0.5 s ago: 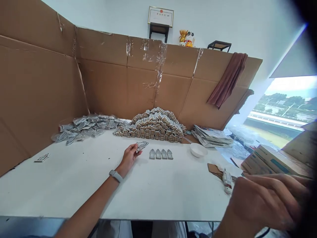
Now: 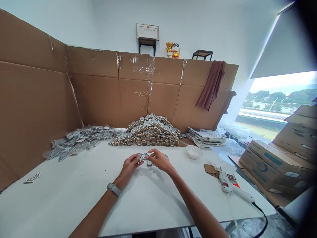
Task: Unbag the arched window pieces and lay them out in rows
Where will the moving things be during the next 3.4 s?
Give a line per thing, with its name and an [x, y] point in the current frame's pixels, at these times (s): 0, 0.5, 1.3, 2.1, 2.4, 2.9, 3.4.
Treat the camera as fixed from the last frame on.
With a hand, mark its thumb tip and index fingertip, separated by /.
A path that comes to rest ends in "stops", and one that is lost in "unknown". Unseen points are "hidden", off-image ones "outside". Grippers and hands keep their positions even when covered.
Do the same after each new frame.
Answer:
grey arched window piece: [144, 157] [168, 149] [174, 158] stops
left hand: [141, 155]/[141, 155] [140, 155]/[136, 156] [144, 165]/[146, 162] [146, 166]/[150, 163] [147, 166]/[151, 164] [146, 166]/[150, 163] [113, 148]/[114, 144]
right hand: [147, 156]/[149, 153] [170, 145]/[168, 145] [173, 154]/[174, 154] [173, 156]/[175, 156] [172, 156]/[175, 156] [174, 155]/[176, 157] [181, 153]/[179, 154]

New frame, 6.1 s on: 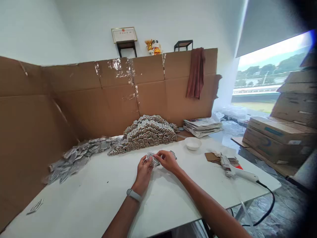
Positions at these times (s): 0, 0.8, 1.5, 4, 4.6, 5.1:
grey arched window piece: [153, 159] [151, 162] [151, 164] [157, 163] [154, 160] [177, 147]
grey arched window piece: [152, 160] [151, 163] [150, 166] [155, 172] [150, 171] [134, 161]
left hand: [152, 157]/[150, 156] [144, 158]/[150, 159] [152, 160]/[150, 160] [158, 163]/[155, 161] [153, 163]/[152, 159] [136, 155]/[138, 151]
right hand: [154, 156]/[155, 159] [153, 154]/[154, 156] [157, 149]/[159, 152] [165, 149]/[164, 140] [153, 152]/[155, 156] [173, 148]/[176, 148]

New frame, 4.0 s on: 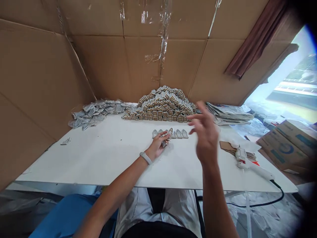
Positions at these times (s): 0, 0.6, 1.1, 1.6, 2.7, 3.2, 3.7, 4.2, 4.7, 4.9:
grey arched window piece: [168, 135] [166, 132] [191, 127] [190, 130] [190, 133] stops
grey arched window piece: [165, 141] [161, 140] [147, 127] [142, 130] [146, 129] [147, 131] [148, 132] stops
left hand: [170, 135]/[167, 132] [165, 133]/[165, 130] [150, 122]/[152, 119] [146, 124]/[142, 124] [148, 131]/[148, 129] [149, 130]/[150, 130] [149, 131]/[151, 129] stops
right hand: [185, 123]/[185, 114] [168, 124]/[167, 128] [187, 126]/[189, 126] [189, 128]/[190, 128] [187, 129]/[189, 130] [189, 130]/[189, 130] [188, 130]/[189, 130] [188, 130]/[188, 130] [189, 130]/[189, 130] [189, 129]/[189, 127]

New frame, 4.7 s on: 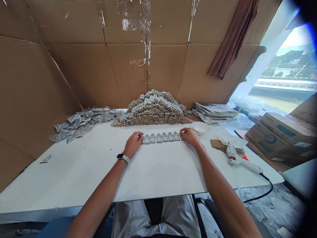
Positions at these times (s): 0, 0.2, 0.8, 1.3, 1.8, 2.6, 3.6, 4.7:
left hand: [142, 137]/[144, 135] [143, 136]/[144, 135] [161, 144]/[158, 134] stops
right hand: [181, 132]/[181, 132] [180, 131]/[180, 129] [164, 135]/[169, 126] [164, 136]/[169, 129] unknown

